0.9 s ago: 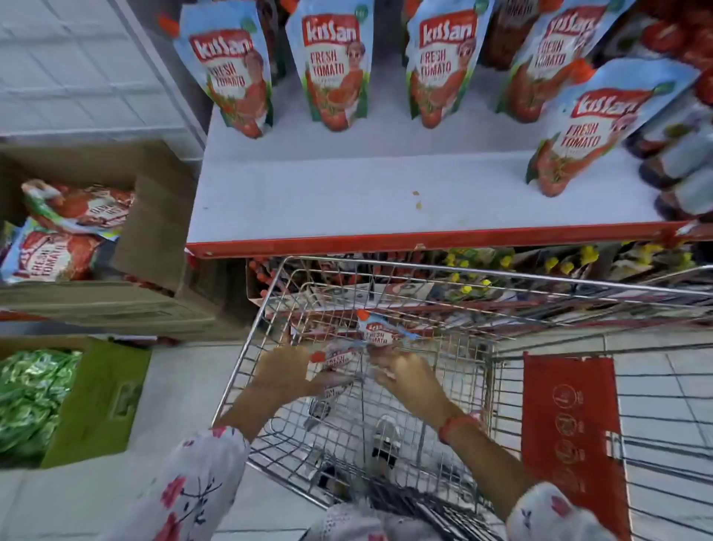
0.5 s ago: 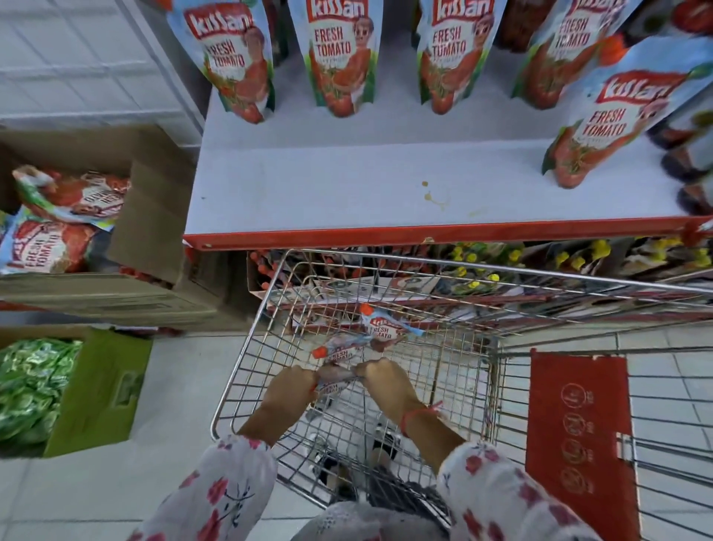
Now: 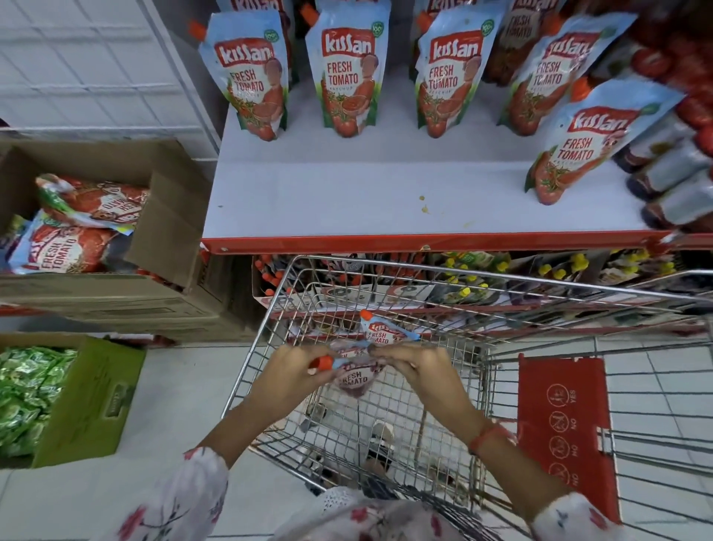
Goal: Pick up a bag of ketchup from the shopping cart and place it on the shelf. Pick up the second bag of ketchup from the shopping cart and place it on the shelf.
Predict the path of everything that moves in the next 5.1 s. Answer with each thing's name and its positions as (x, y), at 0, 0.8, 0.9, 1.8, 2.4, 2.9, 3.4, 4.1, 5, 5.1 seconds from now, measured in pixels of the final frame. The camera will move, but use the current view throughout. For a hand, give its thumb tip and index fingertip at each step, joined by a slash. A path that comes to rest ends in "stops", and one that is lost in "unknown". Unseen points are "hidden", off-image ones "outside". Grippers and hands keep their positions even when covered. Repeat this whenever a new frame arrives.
Kissan ketchup pouch: (355, 371) (471, 187) (481, 165) (493, 160) (499, 154) stops
Kissan ketchup pouch: (384, 331) (384, 331) (384, 331) (384, 331) (384, 331) (387, 333) (397, 329) (385, 199) (364, 156) (364, 155)
left hand: (339, 373)/(339, 357) (465, 154)/(452, 135) (475, 131)/(460, 117) (488, 136)/(481, 104) (410, 283)/(412, 265) (370, 334)/(374, 315) (378, 332)/(385, 296) (338, 140)/(345, 118) (327, 119)/(328, 98) (326, 120)/(327, 100)
right hand: (389, 361)/(375, 348) (542, 130)/(545, 119) (551, 103)/(554, 92) (555, 117)/(562, 89) (437, 278)/(437, 268) (418, 333)/(418, 339) (437, 319)/(428, 316) (459, 137)/(450, 126) (414, 98)/(408, 96) (413, 99)/(407, 97)

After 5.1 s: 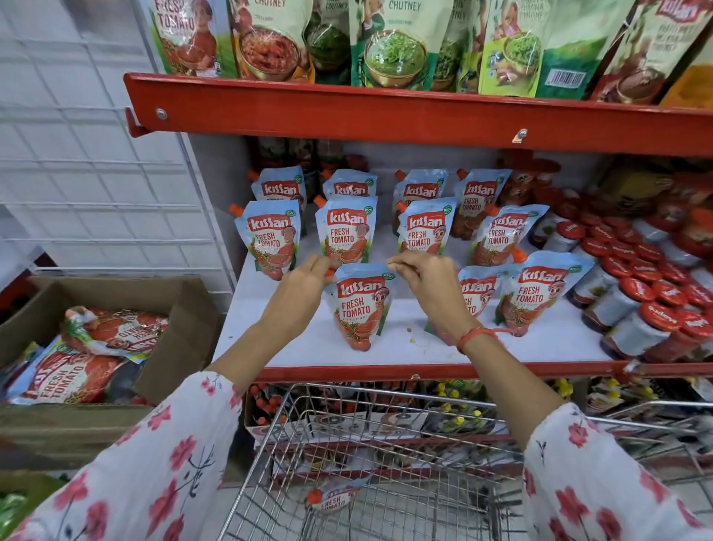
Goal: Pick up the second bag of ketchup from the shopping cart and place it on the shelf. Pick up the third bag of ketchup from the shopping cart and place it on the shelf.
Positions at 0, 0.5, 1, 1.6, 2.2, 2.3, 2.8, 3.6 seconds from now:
Kissan ketchup pouch: (335, 495) (335, 495) (335, 495) (336, 491) (323, 500) (315, 492) (252, 394) (236, 314)
left hand: (330, 278)/(331, 263) (319, 299)/(315, 274) (320, 394)/(319, 376) (323, 514)/(321, 493) (306, 496)/(308, 478) (299, 486)/(303, 468) (237, 368)/(241, 347) (223, 284)/(225, 276)
right hand: (396, 265)/(392, 263) (393, 287)/(398, 258) (354, 388)/(356, 367) (369, 487)/(365, 484) (357, 476)/(350, 474) (354, 469)/(347, 465) (310, 355)/(308, 345) (283, 277)/(286, 273)

